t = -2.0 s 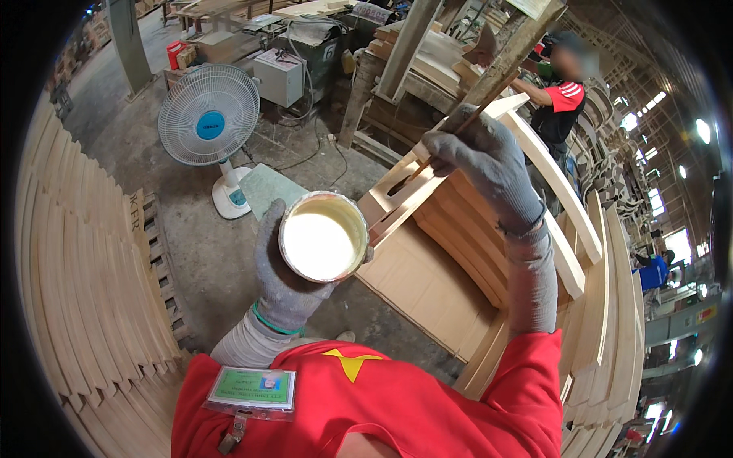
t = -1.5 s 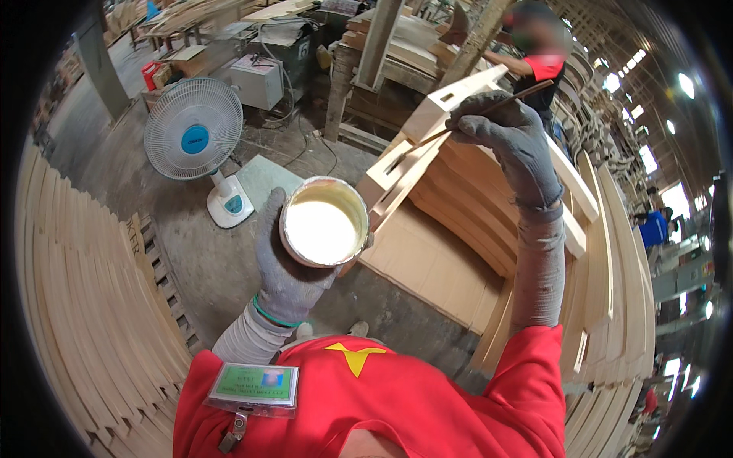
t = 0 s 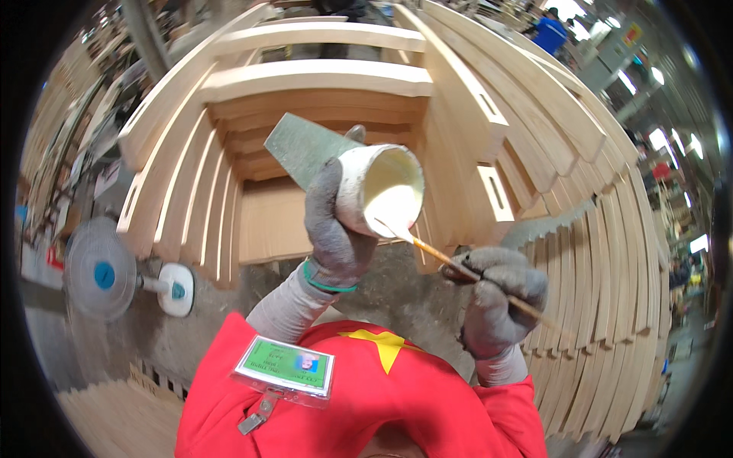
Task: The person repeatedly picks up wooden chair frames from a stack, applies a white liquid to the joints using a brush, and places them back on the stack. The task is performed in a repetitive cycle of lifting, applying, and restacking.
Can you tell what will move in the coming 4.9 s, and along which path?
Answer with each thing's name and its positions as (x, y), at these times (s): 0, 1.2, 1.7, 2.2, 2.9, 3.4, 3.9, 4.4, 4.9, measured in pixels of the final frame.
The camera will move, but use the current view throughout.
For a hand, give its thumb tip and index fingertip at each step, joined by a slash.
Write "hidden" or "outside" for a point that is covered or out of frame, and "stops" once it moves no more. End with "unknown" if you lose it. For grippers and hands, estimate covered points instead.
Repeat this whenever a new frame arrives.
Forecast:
cup of white glue: (381, 191) (330, 173) (329, 177) (323, 175) (325, 161) (260, 119) (269, 152) (279, 162) (280, 167)
thin wooden glue brush: (470, 275) (568, 164) (573, 171) (550, 164) (533, 172) (560, 258) (503, 249) (499, 242) (499, 242)
flat gray-green scraper: (307, 149) (297, 133) (297, 135) (291, 133) (294, 121) (225, 104) (234, 132) (245, 141) (248, 143)
left hand: (322, 164)/(359, 137) (297, 146)/(336, 148) (296, 148)/(334, 149) (294, 146)/(331, 146) (298, 137)/(337, 135) (234, 110)/(271, 96) (241, 138)/(278, 127) (251, 146)/(289, 141) (251, 151)/(290, 145)
right hand: (485, 288)/(484, 277) (548, 151)/(544, 154) (553, 157)/(549, 172) (524, 169)/(521, 163) (522, 174)/(529, 177) (541, 274)/(547, 255) (467, 234)/(506, 227) (462, 225)/(496, 223) (459, 226)/(498, 221)

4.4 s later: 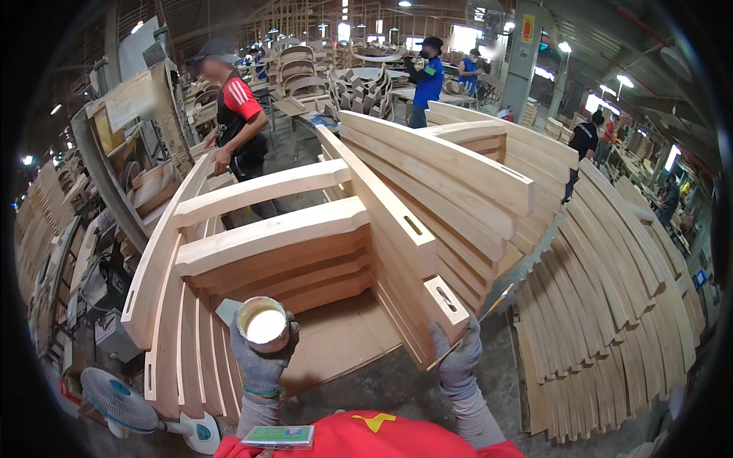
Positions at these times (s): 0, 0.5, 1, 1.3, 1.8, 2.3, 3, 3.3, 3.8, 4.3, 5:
cup of white glue: (263, 324) (265, 328) (265, 331) (263, 333) (258, 339) stops
flat gray-green scraper: (229, 311) (232, 314) (229, 318) (227, 320) (223, 325) stops
left hand: (236, 315)/(265, 304) (237, 319)/(267, 308) (236, 322)/(264, 310) (236, 326)/(265, 313) (229, 332)/(259, 318) (230, 333)/(264, 322) (227, 336)/(258, 323) (225, 334)/(256, 319) (228, 331)/(264, 318) (231, 333)/(261, 320) (233, 332)/(262, 320)

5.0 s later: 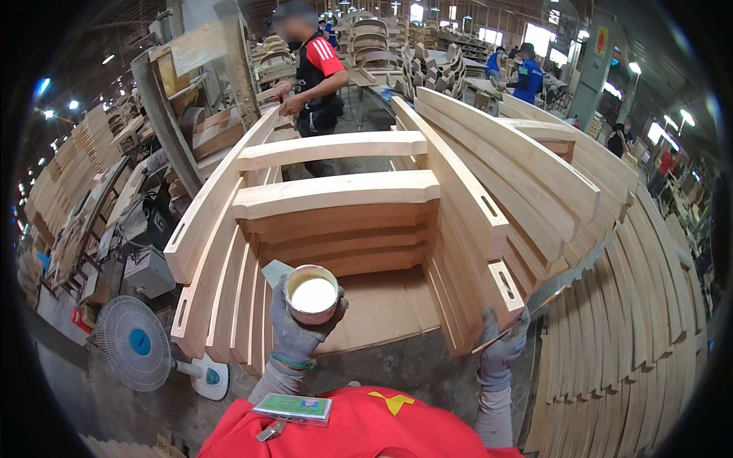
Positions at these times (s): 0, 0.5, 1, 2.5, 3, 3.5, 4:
cup of white glue: (312, 294) (313, 295) (314, 294) (316, 293) (323, 281) (332, 275) (333, 273)
flat gray-green scraper: (277, 274) (275, 275) (274, 275) (284, 269) (299, 256) (309, 248) (309, 245)
left hand: (283, 282)/(316, 274) (281, 281)/(317, 274) (281, 280)/(311, 269) (285, 279)/(328, 272) (303, 268)/(331, 261) (313, 262)/(342, 254) (309, 253)/(344, 250)

